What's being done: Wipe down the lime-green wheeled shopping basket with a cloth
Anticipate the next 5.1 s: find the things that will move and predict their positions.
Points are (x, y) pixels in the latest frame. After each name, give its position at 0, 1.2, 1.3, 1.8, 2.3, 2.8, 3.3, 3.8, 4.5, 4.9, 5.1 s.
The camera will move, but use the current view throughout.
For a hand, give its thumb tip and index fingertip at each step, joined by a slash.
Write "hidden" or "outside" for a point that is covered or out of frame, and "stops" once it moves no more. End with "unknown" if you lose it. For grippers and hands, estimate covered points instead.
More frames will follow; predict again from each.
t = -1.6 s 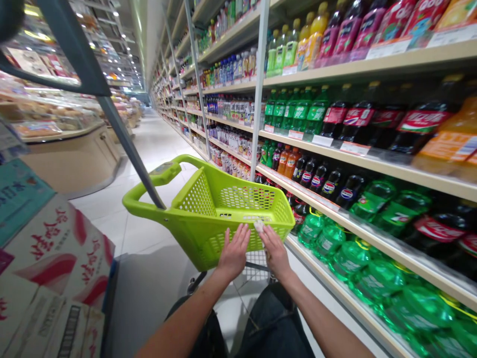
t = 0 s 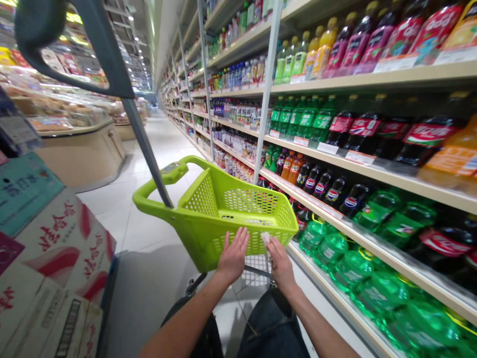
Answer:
lime-green wheeled shopping basket: (224, 221) (225, 217) (224, 215) (221, 220) (220, 217) (218, 217) (217, 215) (217, 204) (184, 201) (175, 201) (174, 202)
small white cloth: (266, 238) (220, 239) (209, 222) (176, 215) (168, 206) (199, 212) (240, 215) (196, 196) (204, 192) (201, 202) (218, 198)
left hand: (240, 252)/(250, 235) (203, 251)/(210, 230) (197, 249)/(202, 227) (168, 252)/(170, 228) (157, 233)/(154, 211) (170, 217)/(163, 199) (177, 215)/(169, 201) (186, 217)/(187, 206) (201, 213)/(201, 205) (203, 211)/(205, 205) (203, 213)/(208, 206)
right hand: (274, 254)/(264, 240) (228, 246)/(215, 236) (220, 241)/(208, 230) (188, 239)/(174, 228) (180, 220)/(168, 206) (208, 229)/(197, 215) (247, 227)/(239, 213) (200, 215)/(195, 197) (218, 196)/(204, 188) (216, 219)/(200, 206) (227, 209)/(216, 199)

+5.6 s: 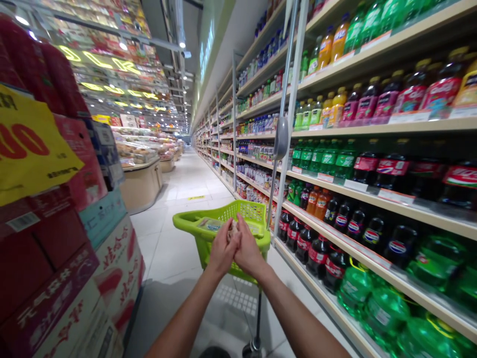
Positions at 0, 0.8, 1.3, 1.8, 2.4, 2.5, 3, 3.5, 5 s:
lime-green wheeled shopping basket: (222, 231) (232, 229) (240, 231) stops
small white cloth: (234, 229) (250, 239) (259, 236) (241, 230) (234, 227) (226, 223) (245, 225) (255, 226) (201, 224)
left hand: (235, 233)/(234, 220) (241, 244)/(247, 229) (250, 239)/(256, 228) (230, 236)/(233, 224) (235, 231)/(237, 219) (231, 229)/(233, 217) (244, 232)/(248, 220) (255, 233)/(260, 222) (202, 230)/(206, 217)
right hand: (233, 242)/(236, 215) (261, 240)/(254, 239) (268, 239)/(263, 235) (270, 240)/(265, 234) (270, 240)/(266, 228) (269, 240)/(267, 226) (278, 237)/(282, 219) (291, 237)/(293, 222) (271, 238)/(266, 228)

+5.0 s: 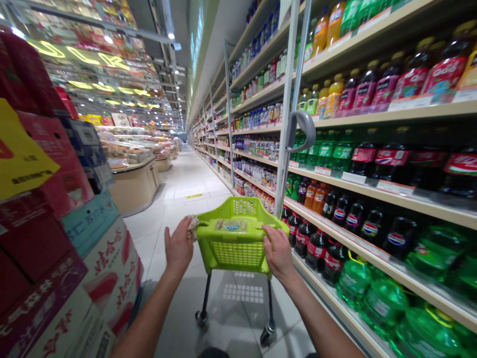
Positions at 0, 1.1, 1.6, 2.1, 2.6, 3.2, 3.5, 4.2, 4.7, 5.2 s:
lime-green wheeled shopping basket: (236, 233) (240, 233) (242, 233) (238, 234) (237, 235) (237, 235) (236, 235) (236, 231) (241, 233) (246, 235)
small white cloth: (193, 226) (241, 230) (218, 227) (248, 230) (245, 226) (220, 222) (249, 228) (280, 221) (247, 227) (242, 231)
left hand: (194, 232)/(198, 218) (229, 239)/(238, 226) (216, 238)/(219, 222) (235, 239)/(243, 227) (232, 239)/(242, 224) (219, 233)/(225, 219) (240, 237)/(242, 215) (231, 246)/(230, 224) (236, 245)/(233, 226) (233, 244)/(227, 234)
right hand: (266, 238)/(261, 227) (270, 242)/(264, 233) (274, 241)/(267, 233) (269, 244)/(263, 232) (269, 245)/(265, 229) (269, 245)/(266, 228) (259, 239)/(255, 222) (284, 225)/(276, 222) (256, 243)/(247, 233) (255, 244)/(245, 233)

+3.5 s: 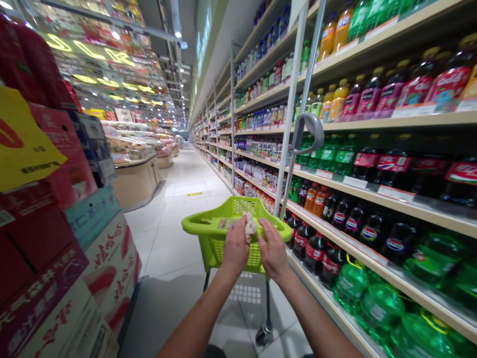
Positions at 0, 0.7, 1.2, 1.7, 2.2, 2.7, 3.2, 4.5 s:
lime-green wheeled shopping basket: (237, 233) (237, 229) (241, 231) (246, 234) (251, 238) (251, 244) (252, 255) (247, 267)
small white cloth: (250, 227) (281, 221) (248, 226) (243, 229) (258, 238) (300, 232) (315, 241) (298, 279)
left hand: (241, 235)/(243, 214) (231, 244)/(231, 223) (237, 243)/(234, 224) (234, 242)/(228, 232) (256, 251)/(244, 245) (266, 255)/(263, 238) (253, 266)/(255, 244) (251, 288)/(253, 256)
right hand: (260, 238)/(256, 221) (284, 226)/(276, 222) (257, 242)/(248, 232) (256, 243)/(246, 231) (267, 246)/(257, 236) (311, 242)/(302, 234) (312, 250)/(304, 237) (307, 300)/(294, 283)

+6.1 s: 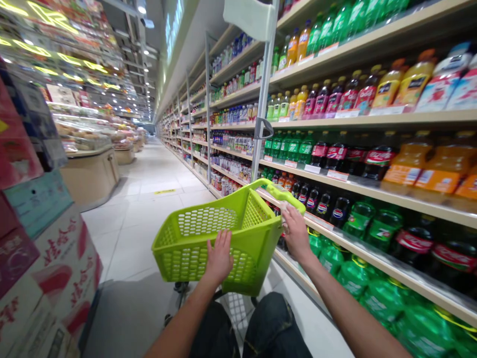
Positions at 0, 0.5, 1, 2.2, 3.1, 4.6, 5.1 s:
lime-green wheeled shopping basket: (224, 237) (226, 238) (231, 238) (231, 233) (233, 235) stops
small white cloth: (283, 209) (270, 214) (240, 226) (207, 250) (234, 254) (262, 252) (263, 238)
left hand: (227, 256)/(229, 233) (207, 259)/(207, 236) (180, 267)/(181, 245) (178, 261)/(189, 239) (207, 260)/(215, 238) unknown
right hand: (282, 229)/(276, 216) (267, 228)/(259, 216) (242, 238)/(234, 227) (207, 264)/(199, 256) (238, 265)/(228, 256) (275, 260)/(266, 248) (269, 259)/(263, 246)

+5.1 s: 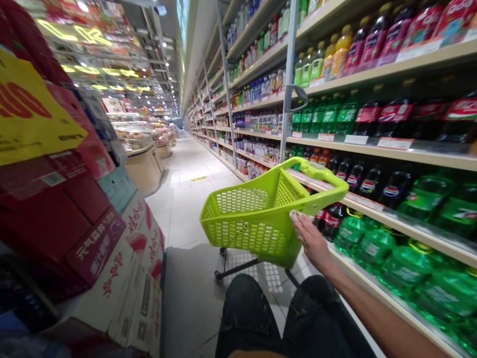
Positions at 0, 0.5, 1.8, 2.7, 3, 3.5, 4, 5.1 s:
small white cloth: (294, 215) (282, 209) (239, 215) (213, 234) (213, 227) (239, 221) (251, 235) (318, 187)
right hand: (302, 235)/(294, 222) (286, 228)/(280, 215) (243, 237)/(236, 231) (213, 246)/(208, 240) (220, 244)/(213, 238) (244, 237)/(235, 230) (254, 242)/(245, 235) (318, 196)/(311, 186)

